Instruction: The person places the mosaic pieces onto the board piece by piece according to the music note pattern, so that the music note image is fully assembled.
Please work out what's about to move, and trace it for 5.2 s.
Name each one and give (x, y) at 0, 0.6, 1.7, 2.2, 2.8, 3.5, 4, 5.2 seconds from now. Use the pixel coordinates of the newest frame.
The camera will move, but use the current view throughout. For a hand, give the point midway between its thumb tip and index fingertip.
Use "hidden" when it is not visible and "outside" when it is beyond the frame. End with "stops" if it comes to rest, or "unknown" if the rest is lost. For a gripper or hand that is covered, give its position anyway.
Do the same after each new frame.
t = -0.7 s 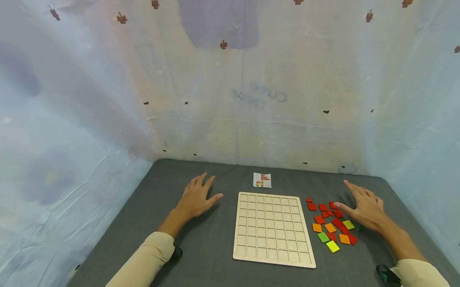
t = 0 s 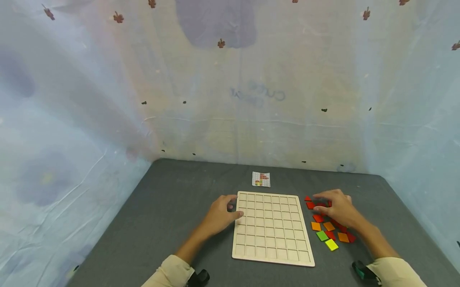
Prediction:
red square tile: (310, 206) (310, 206) (302, 202) (291, 198) (281, 198) (273, 196) (270, 197) (268, 198)
left hand: (237, 205) (237, 215) stops
right hand: (311, 204) (308, 207) (301, 203) (291, 201) (280, 200) (271, 197) (269, 198) (266, 199)

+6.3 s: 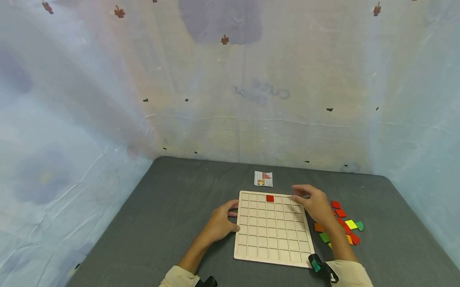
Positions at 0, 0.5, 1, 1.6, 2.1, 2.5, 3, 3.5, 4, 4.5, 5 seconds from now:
red triangle tile: (311, 199) (311, 199) (311, 199) (311, 202) (312, 205) (312, 205) (311, 202) (307, 198) (300, 197) (291, 196) (283, 196)
right hand: (290, 193) (300, 194) (309, 196) (307, 202) (308, 208) (308, 209) (307, 205) (302, 201) (295, 200) (286, 199) (278, 199)

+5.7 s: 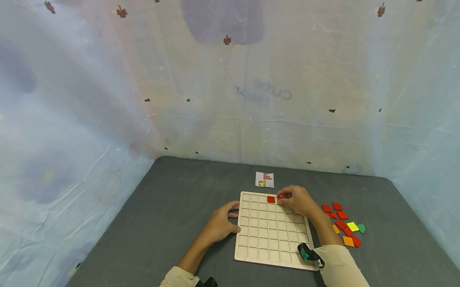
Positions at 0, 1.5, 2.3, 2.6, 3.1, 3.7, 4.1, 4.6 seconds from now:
right hand: (274, 200) (284, 199) (302, 200) (308, 201) (322, 204) (324, 207) (326, 209) (323, 211)

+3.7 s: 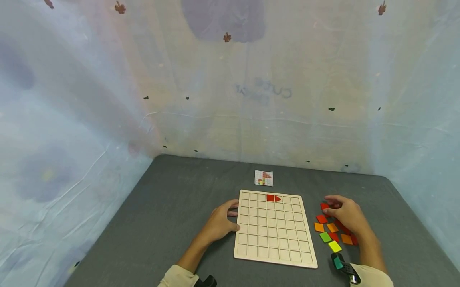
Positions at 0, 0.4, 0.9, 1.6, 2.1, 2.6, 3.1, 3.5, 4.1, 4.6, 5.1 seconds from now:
red square tile: (325, 206) (324, 208) (322, 207) (322, 207) (316, 203) (305, 200) (295, 198) (287, 200) (276, 203) (272, 205) (271, 206)
right hand: (323, 206) (325, 208) (322, 209) (322, 209) (315, 205) (305, 203) (295, 201) (287, 202) (275, 204) (271, 206) (271, 206)

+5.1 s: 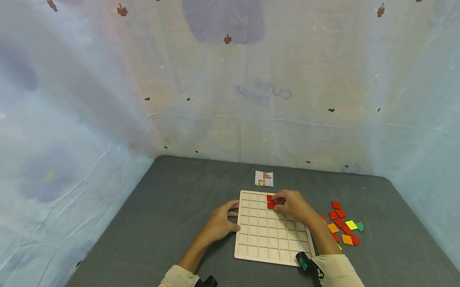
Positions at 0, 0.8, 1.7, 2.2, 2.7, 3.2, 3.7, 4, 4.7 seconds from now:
red square tile: (336, 205) (336, 205) (336, 205) (336, 205) (335, 205) (333, 206) (333, 206) (330, 205) (311, 204)
right hand: (271, 206) (279, 204) (312, 200) (327, 203) (332, 204) (333, 207) (334, 209) (330, 208) (309, 206)

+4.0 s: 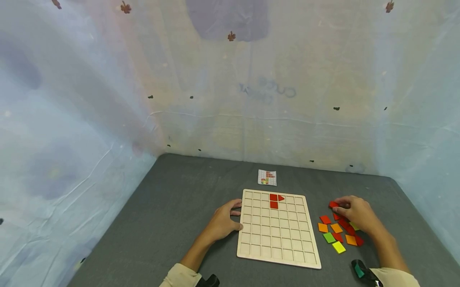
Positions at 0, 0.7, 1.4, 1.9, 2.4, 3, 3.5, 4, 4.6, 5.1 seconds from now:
red square tile: (333, 205) (314, 203) (297, 198) (288, 200) (284, 203) stops
right hand: (333, 208) (312, 206) (295, 201) (286, 202) (281, 206) (280, 207) (281, 205) (292, 206) (308, 205) (322, 208)

